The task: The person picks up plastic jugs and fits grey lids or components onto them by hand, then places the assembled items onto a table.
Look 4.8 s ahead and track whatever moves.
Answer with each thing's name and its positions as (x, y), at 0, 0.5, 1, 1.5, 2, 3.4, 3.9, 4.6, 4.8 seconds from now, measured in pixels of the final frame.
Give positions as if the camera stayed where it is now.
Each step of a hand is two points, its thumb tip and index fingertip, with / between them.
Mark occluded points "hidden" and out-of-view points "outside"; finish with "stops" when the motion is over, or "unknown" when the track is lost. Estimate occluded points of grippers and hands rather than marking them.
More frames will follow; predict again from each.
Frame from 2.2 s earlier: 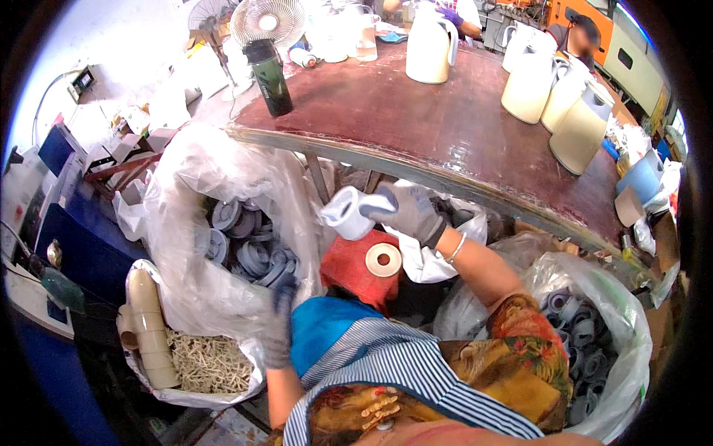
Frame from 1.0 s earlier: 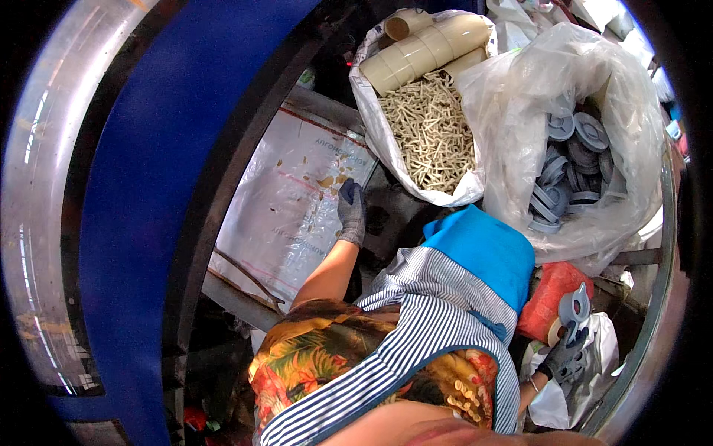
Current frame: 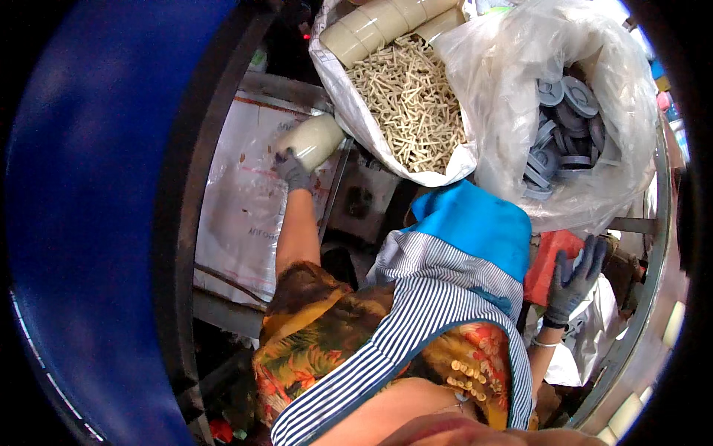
grey jug top with handle: (576, 276) (578, 272) (578, 272) (578, 272) (578, 272) (529, 212) (524, 223) (594, 266) (592, 269)
cream plastic jug body: (312, 142) (498, 198) (508, 212) (490, 208) (524, 200) (494, 258) (487, 264) (566, 281) (563, 282)
cream plastic sprue: hidden (512, 185) (521, 210) hidden hidden hidden hidden hidden hidden
cream ring-shaped disc: (561, 296) (561, 296) (561, 296) (561, 296) (561, 296) (561, 296) (561, 296) (598, 343) (636, 337)
left hand: (293, 147)/(290, 144) (423, 193)/(415, 161) (498, 257)/(523, 236) (513, 174)/(504, 176) (480, 116)/(473, 101) (522, 186)/(530, 211) (513, 237)/(528, 221) (576, 289)/(608, 247) (574, 286)/(606, 254)
right hand: (566, 255)/(593, 240) (487, 250)/(547, 186) (480, 254)/(541, 211) (470, 243)/(529, 192) (502, 222)/(558, 202) (551, 232)/(546, 226) (542, 245)/(548, 232) (605, 349)/(616, 350) (627, 343)/(643, 338)

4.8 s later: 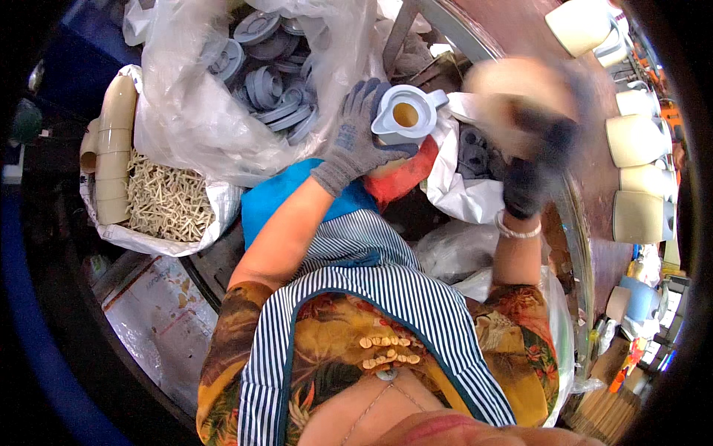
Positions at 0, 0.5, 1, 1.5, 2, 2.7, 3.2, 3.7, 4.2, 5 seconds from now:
grey jug top with handle: (405, 115) (398, 114) (337, 102) (180, 266) (188, 251) (229, 263) (212, 266) (284, 294) (244, 314) (203, 254)
cream plastic jug body: (390, 163) (385, 161) (351, 145) (206, 213) (237, 201) (283, 218) (284, 218) (292, 223) (293, 220) (273, 251)
cream ring-shaped disc: (519, 106) (443, 81) (428, 113) (417, 137) (409, 154) stops
round grey jug base: hidden hidden hidden hidden (400, 128) (341, 170) (358, 180) (349, 182) (362, 181) (345, 236)
left hand: (408, 148)/(395, 92) (396, 154)/(371, 89) (334, 119)/(314, 97) (161, 259)/(164, 252) (174, 232)/(167, 217) (202, 229)/(207, 210) (200, 235)/(191, 205) (273, 311)/(278, 273) (258, 310)/(220, 275) (215, 245)/(213, 226)
right hand: (512, 128)/(528, 96) (461, 67)/(468, 46) (411, 157)/(429, 132) (266, 95)/(257, 91) (399, 148)/(400, 120) (347, 166)/(335, 131) (340, 186)/(324, 160) (306, 186)/(284, 183) (343, 207)/(327, 177) (350, 254)/(338, 214)

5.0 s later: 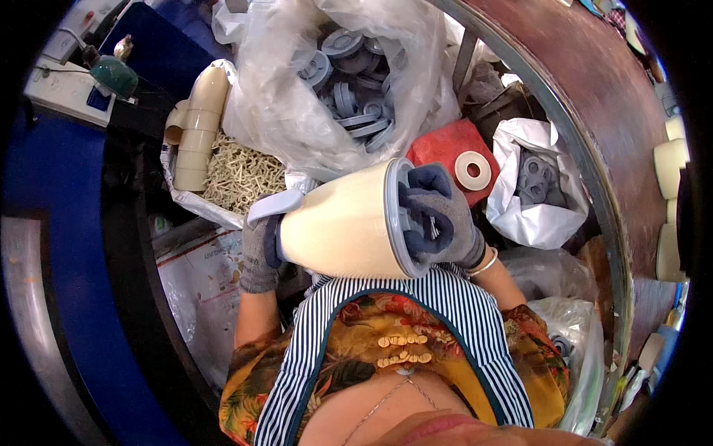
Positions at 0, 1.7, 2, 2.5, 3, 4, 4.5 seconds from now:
grey jug top with handle: (275, 217) (279, 234) (289, 228) (281, 229) (383, 203) hidden hidden
cream plastic jug body: (339, 224) (357, 209) (362, 198) (352, 206) (379, 234) hidden hidden
round grey jug base: (403, 217) (429, 192) (435, 175) (422, 188) hidden hidden hidden
left hand: (287, 214)/(289, 198) (277, 185)/(292, 187) (274, 180)/(292, 172) (281, 191)/(285, 183) (362, 218)/(378, 174) (348, 159)/(347, 150) (348, 159)/(349, 149)
right hand: (405, 236)/(399, 195) (425, 212)/(420, 167) (442, 156)/(430, 114) (420, 189)/(399, 132) (417, 214)/(421, 155) (527, 298)/(533, 294) (570, 345)/(579, 350)

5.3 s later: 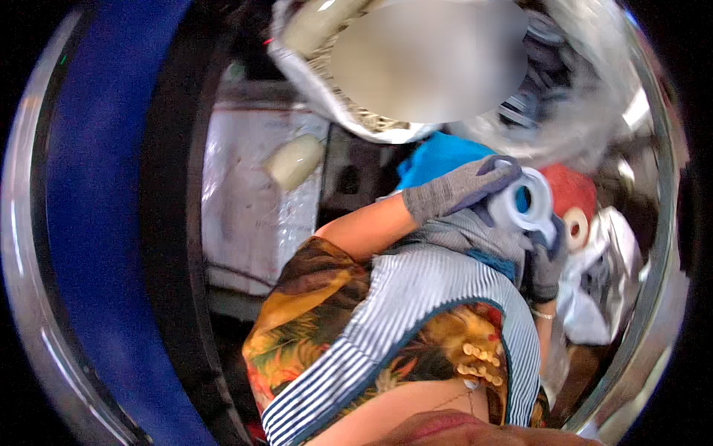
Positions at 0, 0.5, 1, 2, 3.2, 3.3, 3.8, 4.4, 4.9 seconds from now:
grey jug top with handle: (526, 202) (592, 216) (587, 198) (587, 198) (587, 203) (590, 207) (518, 139) (516, 147) (512, 152)
cream plastic jug body: (294, 162) (301, 173) (460, 167) (487, 153) (491, 204) (494, 208) (487, 201) stops
left hand: (497, 170)/(499, 155) (288, 185)/(284, 188) (396, 160)/(407, 143) (497, 222)/(501, 192) (489, 161)/(501, 149) (495, 171)/(510, 156) (495, 148)/(506, 147) (479, 124)/(506, 154) (489, 131)/(505, 148)
right hand: (547, 235)/(560, 214) (592, 231)/(601, 233) (475, 215)/(520, 135) (467, 208)/(519, 162) (585, 224)/(604, 229) (590, 226)/(603, 230) (554, 153)/(544, 157) (552, 163)/(542, 161) (549, 167)/(540, 162)

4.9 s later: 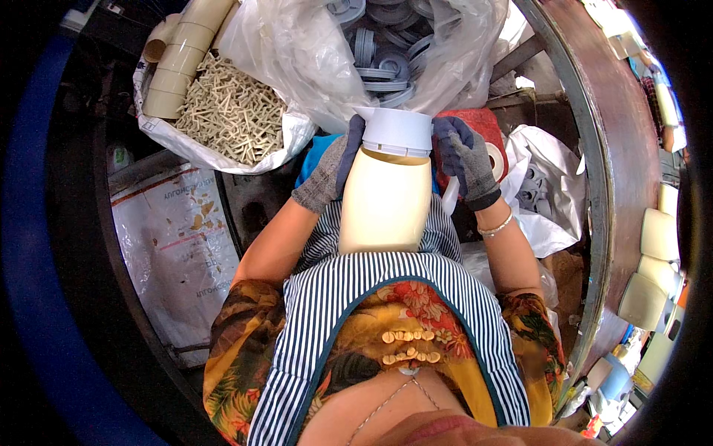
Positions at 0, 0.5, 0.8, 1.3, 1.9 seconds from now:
grey jug top with handle: (398, 132) (403, 133) (408, 138) (406, 145) (430, 65)
cream plastic jug body: (385, 202) (387, 203) (387, 205) (386, 212) (417, 144)
left hand: (366, 122)/(391, 128) (363, 113)/(398, 130) (382, 157)/(396, 127) (382, 173)/(398, 140) (407, 95)/(387, 51)
right hand: (444, 128)/(432, 126) (444, 137)/(434, 132) (441, 138)/(440, 132) (440, 149)/(438, 141) (468, 173)/(486, 149)

